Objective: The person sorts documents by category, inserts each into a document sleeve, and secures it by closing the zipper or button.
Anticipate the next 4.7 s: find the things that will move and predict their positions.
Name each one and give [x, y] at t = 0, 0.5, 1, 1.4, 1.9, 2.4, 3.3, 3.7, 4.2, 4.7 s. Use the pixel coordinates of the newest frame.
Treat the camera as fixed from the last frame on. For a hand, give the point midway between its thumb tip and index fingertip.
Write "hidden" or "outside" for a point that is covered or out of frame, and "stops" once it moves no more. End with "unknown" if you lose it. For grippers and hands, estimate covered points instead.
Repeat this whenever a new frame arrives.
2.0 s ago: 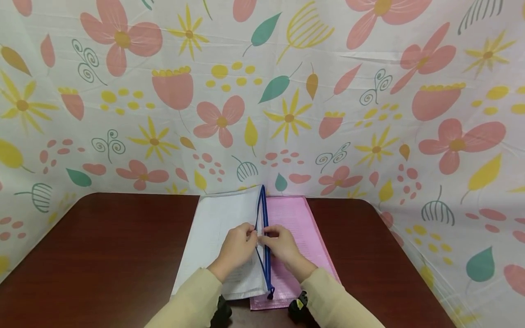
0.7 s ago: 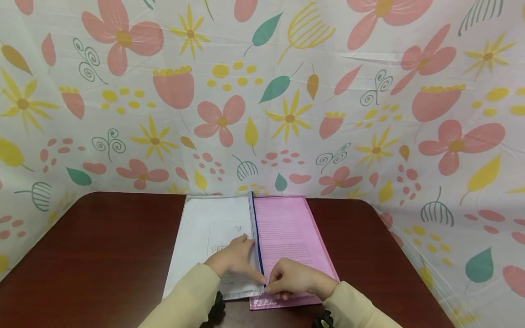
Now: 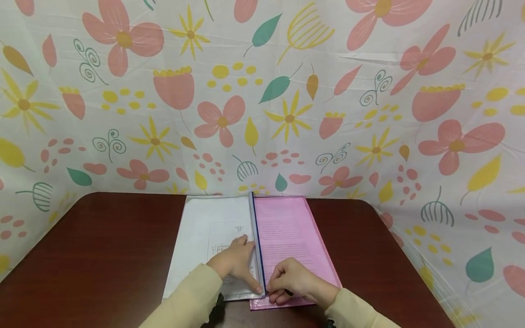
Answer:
right hand: [276, 288] [274, 285] [273, 280] [272, 275] [271, 270] [271, 267] [270, 259] [270, 255] [270, 252] [269, 247]

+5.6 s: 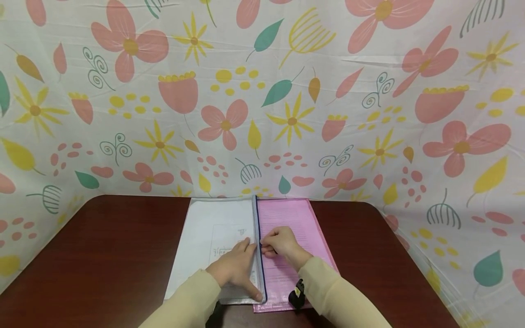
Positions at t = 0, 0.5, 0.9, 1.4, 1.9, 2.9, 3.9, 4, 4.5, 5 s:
clear document sleeve with blue zipper: [219, 246] [215, 247] [212, 247] [211, 248] [210, 248] stops
right hand: [270, 242] [266, 239] [263, 236] [262, 233] [261, 230] [261, 221] [260, 213] [260, 212] [261, 203] [262, 193]

